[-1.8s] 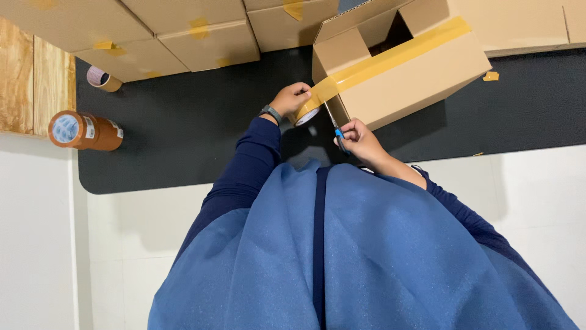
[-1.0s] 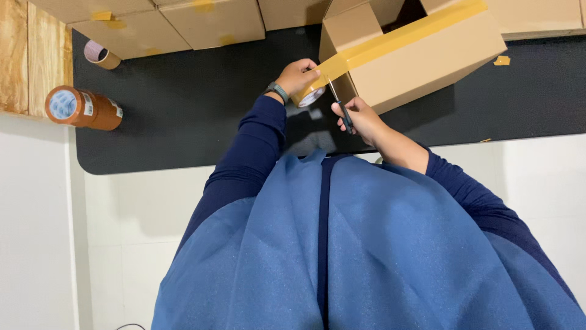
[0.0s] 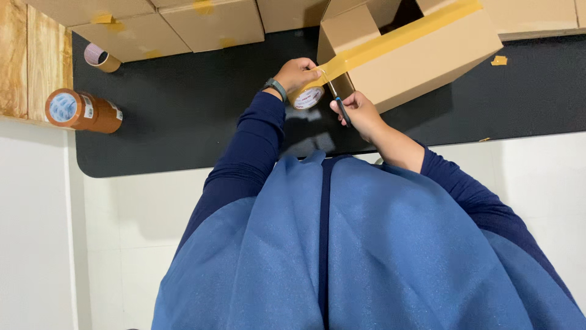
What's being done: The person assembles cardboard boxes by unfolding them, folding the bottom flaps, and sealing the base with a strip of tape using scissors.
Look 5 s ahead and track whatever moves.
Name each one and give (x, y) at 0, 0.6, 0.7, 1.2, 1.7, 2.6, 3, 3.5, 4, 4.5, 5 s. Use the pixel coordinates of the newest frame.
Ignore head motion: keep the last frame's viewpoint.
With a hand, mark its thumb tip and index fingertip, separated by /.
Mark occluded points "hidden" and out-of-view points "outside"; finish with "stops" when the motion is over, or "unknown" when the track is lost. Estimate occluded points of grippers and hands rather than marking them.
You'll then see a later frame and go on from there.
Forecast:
cardboard box: (407, 48) (407, 48) (407, 48) (407, 48) (407, 48) (382, 49) (390, 56) (392, 51) (399, 46) stops
roll of yellow-brown packing tape: (307, 93) (298, 91) (300, 90) (336, 37) hidden outside outside outside outside stops
blue-handled scissors: (338, 101) (348, 97) (347, 95) hidden hidden outside outside outside outside stops
left hand: (319, 74)/(315, 75) (315, 78)/(315, 74) (314, 78)/(314, 75) (315, 58)/(310, 28) (444, 39)/outside (423, 91)/(440, 69) (426, 99)/(446, 81) (432, 100)/(448, 80) (316, 59)/(297, 85) (323, 51)/(323, 71) (307, 56)/(296, 68)
right hand: (332, 104)/(343, 105) (334, 103)/(344, 106) (335, 103)/(344, 105) (373, 87)/(382, 67) (442, 51)/(467, 37) (488, 78)/(491, 66) (489, 69)/(488, 61) (497, 67)/(502, 56) (505, 23)/(484, 39) (473, 28)/(464, 42) (490, 20)/(485, 19)

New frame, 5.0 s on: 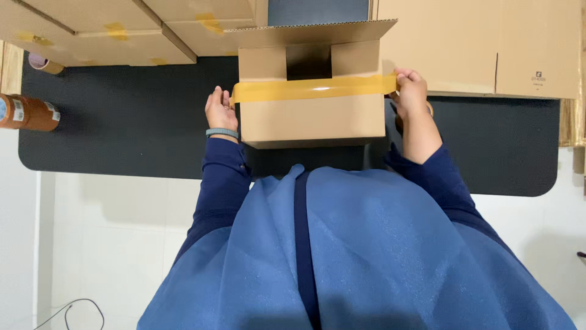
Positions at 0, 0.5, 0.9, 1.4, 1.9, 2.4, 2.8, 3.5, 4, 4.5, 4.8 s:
left hand: (219, 85)/(215, 93) (208, 83)/(229, 87) (221, 90)/(217, 78) (281, 49)/(263, 9) (291, 78)/(279, 86) (278, 100)/(276, 80) (276, 97)/(279, 79) (273, 92)/(278, 72) (304, 112)/(296, 95) (302, 112)/(300, 86) (296, 107)/(283, 84)
right hand: (397, 74)/(394, 72) (413, 70)/(417, 65) (407, 81)/(423, 70) (339, 37)/(343, 9) (326, 81)/(337, 74) (330, 99)/(340, 79) (330, 94)/(339, 80) (338, 85)/(340, 71) (314, 98)/(314, 90) (302, 109)/(304, 87) (330, 100)/(333, 81)

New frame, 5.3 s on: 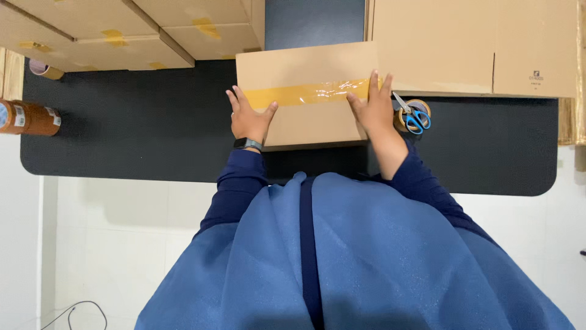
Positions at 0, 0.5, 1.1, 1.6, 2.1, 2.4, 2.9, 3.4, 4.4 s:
cardboard box: (309, 95) (309, 97) (309, 96) (302, 104) (284, 113) (231, 124) (191, 120) (111, 119) (37, 98)
left hand: (276, 106)/(236, 86) (258, 99)/(247, 91) (248, 97)/(237, 83) (246, 115)/(243, 108) (231, 146)/(227, 139) (198, 174)/(182, 164) (184, 178)/(147, 170) (92, 166)/(80, 169) (23, 129)/(22, 131)
right hand: (350, 95)/(373, 73) (367, 88)/(375, 81) (374, 79)/(375, 73) (385, 112)/(368, 116) (352, 111)/(361, 106) (305, 108)/(312, 99) (269, 113)/(276, 107) (191, 137)/(210, 130) (117, 128)/(149, 126)

